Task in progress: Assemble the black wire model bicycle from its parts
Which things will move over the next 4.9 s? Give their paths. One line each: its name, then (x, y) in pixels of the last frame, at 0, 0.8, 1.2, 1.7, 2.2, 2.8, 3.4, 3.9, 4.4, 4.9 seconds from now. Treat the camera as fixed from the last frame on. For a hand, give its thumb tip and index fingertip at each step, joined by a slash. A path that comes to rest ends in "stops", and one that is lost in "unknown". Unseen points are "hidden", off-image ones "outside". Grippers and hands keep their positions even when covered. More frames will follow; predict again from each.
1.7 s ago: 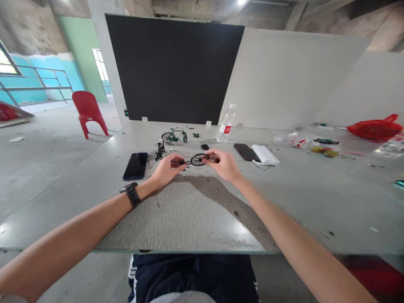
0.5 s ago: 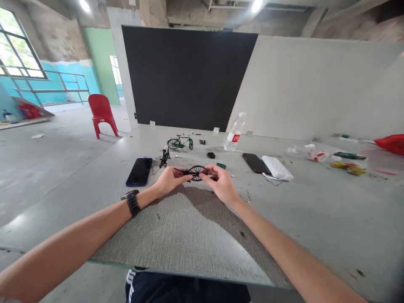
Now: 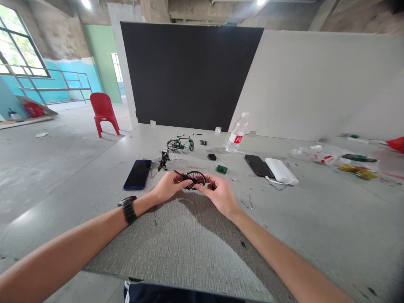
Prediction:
black model bicycle wheel with fork and fender: (195, 179) (196, 186) (193, 182) (192, 180) (192, 181) (192, 181) (183, 169) stops
left hand: (193, 181)/(192, 183) (195, 188)/(197, 192) (193, 181)/(191, 189) (192, 178)/(188, 190) (192, 178)/(187, 191) (192, 178)/(188, 189) (182, 166)/(179, 178) stops
right hand: (195, 184)/(194, 179) (195, 187)/(192, 186) (193, 191)/(195, 171) (194, 189)/(196, 170) (194, 189)/(196, 170) (194, 189)/(197, 169) (195, 189)/(195, 191) (195, 197)/(188, 199) (199, 197)/(188, 200) (194, 200)/(188, 203)

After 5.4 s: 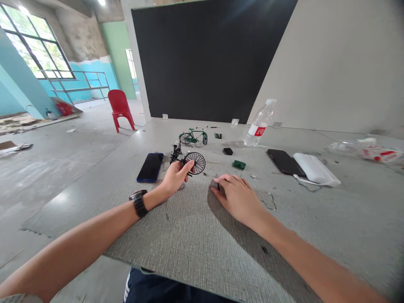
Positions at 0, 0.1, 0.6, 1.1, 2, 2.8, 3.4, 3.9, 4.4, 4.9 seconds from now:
left hand: (193, 161)/(188, 173) (193, 161)/(188, 173) (196, 161)/(192, 174) (196, 163)/(194, 175) (198, 165)/(196, 176) (199, 166)/(193, 178) (199, 165)/(191, 177) (199, 165)/(194, 176) (195, 162)/(191, 173) (195, 162)/(191, 172)
right hand: (215, 187)/(213, 183) (215, 186)/(214, 181) (209, 190)/(206, 179) (205, 194)/(201, 190) (206, 194)/(198, 182) (205, 195)/(199, 187) (244, 166)/(243, 166) (240, 173)/(241, 176) (240, 174)/(236, 176) (242, 172)/(237, 172)

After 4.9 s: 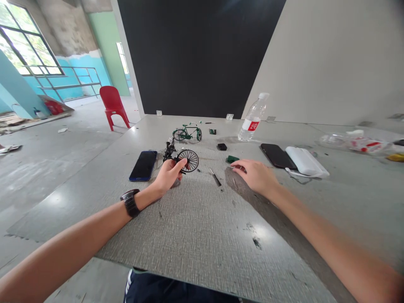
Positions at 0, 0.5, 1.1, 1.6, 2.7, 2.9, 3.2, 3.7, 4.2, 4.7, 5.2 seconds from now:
black model bicycle wheel with fork and fender: (187, 161) (189, 162) (199, 182) (206, 192) (201, 185) (201, 184) (201, 184) (201, 182) (200, 182) (200, 182) (199, 177)
small silver wire stay: (233, 178) (234, 180) hidden hidden hidden hidden hidden hidden (217, 175) (215, 172) (216, 169)
left hand: (188, 158)/(184, 169) (189, 160)/(185, 170) (197, 185)/(191, 184) (200, 190)/(194, 192) (202, 189)/(197, 187) (202, 188)/(197, 186) (202, 187)/(197, 187) (202, 188)/(196, 186) (201, 186)/(195, 186) (201, 187)/(195, 186) (200, 180)/(194, 184)
right hand: (235, 167)/(231, 167) (234, 171)/(230, 172) (240, 187)/(235, 189) (229, 181)/(228, 187) (228, 180)/(222, 184) (227, 181)/(224, 186) (228, 180)/(226, 186) (225, 176)/(222, 177) (223, 174)/(220, 173) (224, 172)/(217, 168) (221, 172)/(219, 169)

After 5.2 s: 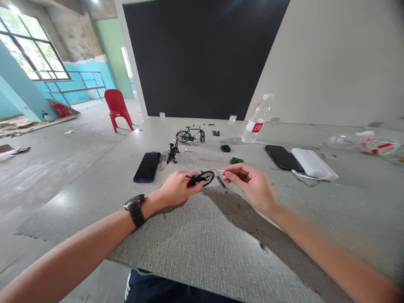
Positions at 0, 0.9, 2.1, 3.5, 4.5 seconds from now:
small silver wire stay: (220, 171) (217, 174) (215, 173) (212, 185) (210, 186)
left hand: (204, 182)/(197, 186) (202, 189)/(196, 185) (202, 179)/(195, 180) (206, 183)/(199, 185) (206, 187)/(205, 184)
right hand: (225, 174)/(223, 171) (221, 176)/(218, 172) (219, 179)/(215, 177) (215, 187)/(216, 186) (215, 189)/(214, 190)

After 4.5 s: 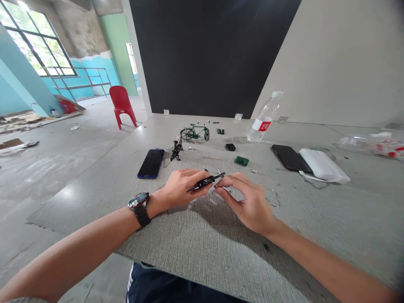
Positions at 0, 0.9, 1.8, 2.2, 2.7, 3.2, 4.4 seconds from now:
black model bicycle wheel with fork and fender: (208, 181) (209, 182) (216, 184) (214, 183) (216, 185) (217, 187) (209, 175)
left hand: (211, 186)/(210, 183) (212, 186)/(208, 183) (212, 191)/(210, 183) (211, 191)/(210, 182) (212, 192)/(209, 183) (214, 193)/(213, 183) (211, 172)/(211, 180)

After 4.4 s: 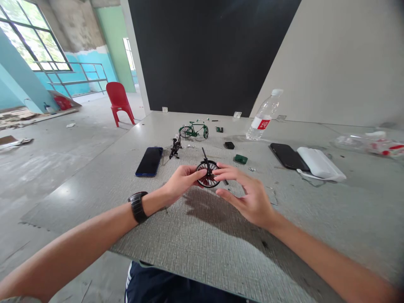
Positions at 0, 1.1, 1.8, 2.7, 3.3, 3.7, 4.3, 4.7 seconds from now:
left hand: (210, 170)/(211, 178) (211, 173)/(212, 175) (211, 172)/(212, 175) (207, 169)/(201, 171) (208, 172)/(208, 172) (212, 175)/(212, 177) (212, 177)/(208, 174) (206, 167)/(200, 166)
right hand: (216, 191)/(215, 181) (226, 186)/(214, 192) (227, 188)/(212, 187) (234, 184)/(226, 195) (227, 175)/(224, 166) (227, 176)/(223, 172) (227, 177)/(223, 176) (232, 170)/(227, 169)

